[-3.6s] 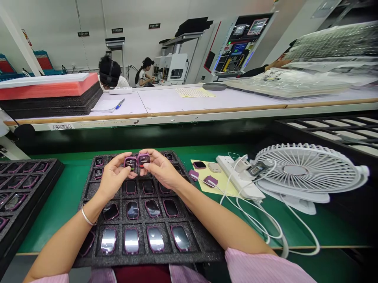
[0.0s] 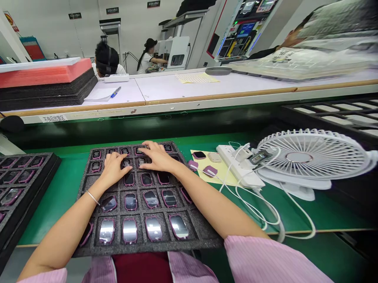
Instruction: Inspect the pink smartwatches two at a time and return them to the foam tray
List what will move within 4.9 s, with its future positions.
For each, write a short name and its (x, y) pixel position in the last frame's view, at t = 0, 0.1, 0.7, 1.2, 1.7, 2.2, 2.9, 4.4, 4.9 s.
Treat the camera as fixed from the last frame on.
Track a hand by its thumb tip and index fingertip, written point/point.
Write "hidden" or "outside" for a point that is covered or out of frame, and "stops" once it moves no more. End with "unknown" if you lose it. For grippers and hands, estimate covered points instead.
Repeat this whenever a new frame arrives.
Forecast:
pink smartwatch: (129, 178) (129, 178) (129, 178) (133, 165) (121, 155) (123, 158) stops
pink smartwatch: (175, 161) (175, 161) (175, 162) (160, 145) (133, 156) (135, 157) (136, 157) stops
left hand: (130, 166)/(128, 155) (132, 166)/(131, 155) (141, 168)/(136, 171) (133, 165)/(128, 164) (132, 154)/(128, 151) (130, 160)/(128, 149) stops
right hand: (141, 164)/(139, 151) (150, 152)/(149, 143) (172, 161)/(173, 158) (154, 145)/(158, 144) (137, 158)/(133, 149) (139, 161)/(133, 151) (141, 161)/(133, 151) stops

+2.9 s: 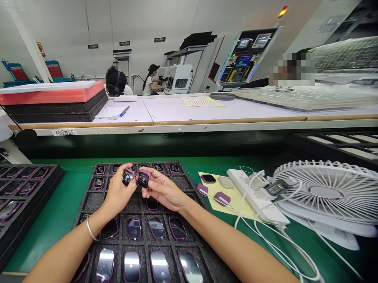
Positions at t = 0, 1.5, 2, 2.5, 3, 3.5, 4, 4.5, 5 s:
pink smartwatch: (128, 177) (128, 178) (128, 179) (128, 179) (129, 174) (136, 177) stops
right hand: (148, 183)/(140, 170) (151, 184)/(141, 171) (151, 184)/(142, 171) (151, 184)/(142, 172) (150, 175)/(142, 166) (148, 178)/(145, 168) (146, 181)/(144, 169) stops

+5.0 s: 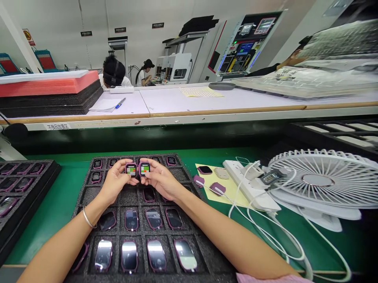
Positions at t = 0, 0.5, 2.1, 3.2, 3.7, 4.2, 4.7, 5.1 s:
pink smartwatch: (131, 170) (133, 173) (133, 169) outside (118, 160) (122, 166) (125, 169) (127, 167)
pink smartwatch: (145, 169) (146, 171) (145, 169) hidden (143, 161) (142, 166) stops
left hand: (134, 175)/(131, 162) (130, 167)/(133, 164) (136, 173)/(133, 162) outside/(119, 224) (127, 169)/(122, 151) (130, 173)/(123, 158) (129, 175)/(126, 162) (129, 173)/(126, 157)
right hand: (144, 174)/(141, 161) (146, 164)/(142, 163) (145, 177)/(141, 162) unknown

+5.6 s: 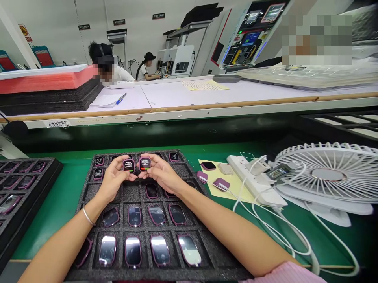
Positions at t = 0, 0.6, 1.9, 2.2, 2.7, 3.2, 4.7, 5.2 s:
pink smartwatch: (128, 165) (129, 165) (131, 169) (132, 170) (125, 140) (108, 48) (127, 160) (128, 165)
pink smartwatch: (145, 164) (145, 164) (146, 167) (146, 167) (141, 136) (146, 50) (141, 158) (142, 163)
left hand: (131, 171)/(128, 158) (132, 172)/(128, 158) (133, 171)/(132, 160) (133, 172)/(132, 161) (123, 141)/(125, 129) (126, 76)/(110, 26) (132, 167)/(128, 148) (134, 170)/(130, 155)
right hand: (145, 171)/(141, 157) (146, 172)/(142, 156) (143, 169)/(141, 159) (143, 171)/(142, 160) (144, 126)/(136, 129) (148, 36)/(139, 26) (141, 166)/(136, 150) (142, 170)/(138, 157)

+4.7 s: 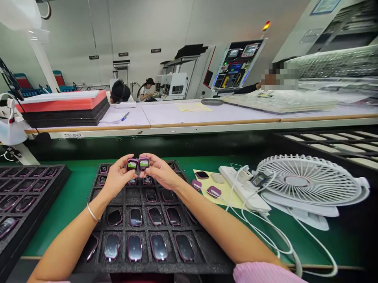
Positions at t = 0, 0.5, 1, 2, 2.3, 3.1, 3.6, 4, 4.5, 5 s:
pink smartwatch: (132, 164) (133, 169) (134, 170) (135, 171) (137, 173) (119, 175) (99, 196) stops
pink smartwatch: (144, 164) (145, 168) (146, 169) (147, 169) (149, 170) (178, 170) (177, 178) stops
pink smartwatch: (151, 195) (151, 195) (151, 195) (151, 195) (151, 195) (151, 195) (151, 195) (152, 196) (140, 171) (128, 176)
pink smartwatch: (168, 194) (168, 194) (168, 194) (168, 194) (168, 194) (168, 194) (168, 194) (168, 195) (157, 180) (140, 179)
left hand: (137, 170)/(133, 155) (138, 174)/(135, 161) (137, 171)/(136, 163) (135, 173)/(135, 163) (136, 170)/(138, 164) (122, 183)/(119, 170) (105, 194)/(105, 177) (154, 196)/(151, 194) (143, 169)/(141, 168) (135, 179)/(132, 172)
right hand: (144, 170)/(140, 156) (144, 173)/(141, 163) (144, 171)/(142, 163) (146, 173)/(143, 163) (146, 172)/(145, 165) (177, 178)/(172, 166) (175, 182)/(170, 170) (169, 200)/(167, 193) (155, 184)/(154, 180) (143, 181)/(139, 175)

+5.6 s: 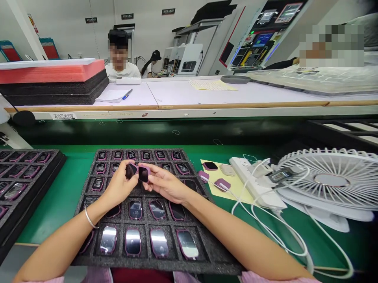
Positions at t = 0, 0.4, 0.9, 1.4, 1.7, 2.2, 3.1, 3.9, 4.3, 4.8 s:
pink smartwatch: (131, 171) (131, 171) (131, 172) (132, 172) (132, 172) (132, 172) (131, 172) (135, 169) (136, 169) (139, 171)
pink smartwatch: (144, 173) (144, 172) (145, 174) (146, 174) (146, 174) (146, 175) (145, 175) (152, 167) (151, 169) (151, 171)
left hand: (137, 175)/(135, 163) (137, 174)/(135, 163) (137, 175)/(135, 164) (137, 176)/(136, 164) (137, 176)/(136, 165) (138, 176)/(137, 165) (138, 175)/(137, 164) (134, 164)/(135, 159) (135, 166)/(136, 158) (138, 174)/(136, 164)
right hand: (147, 177)/(139, 165) (149, 176)/(139, 164) (150, 178)/(140, 164) (150, 178)/(140, 165) (150, 178)/(140, 165) (151, 179)/(140, 166) (150, 179)/(140, 166) (153, 164)/(147, 158) (152, 167)/(146, 159) (149, 175)/(145, 164)

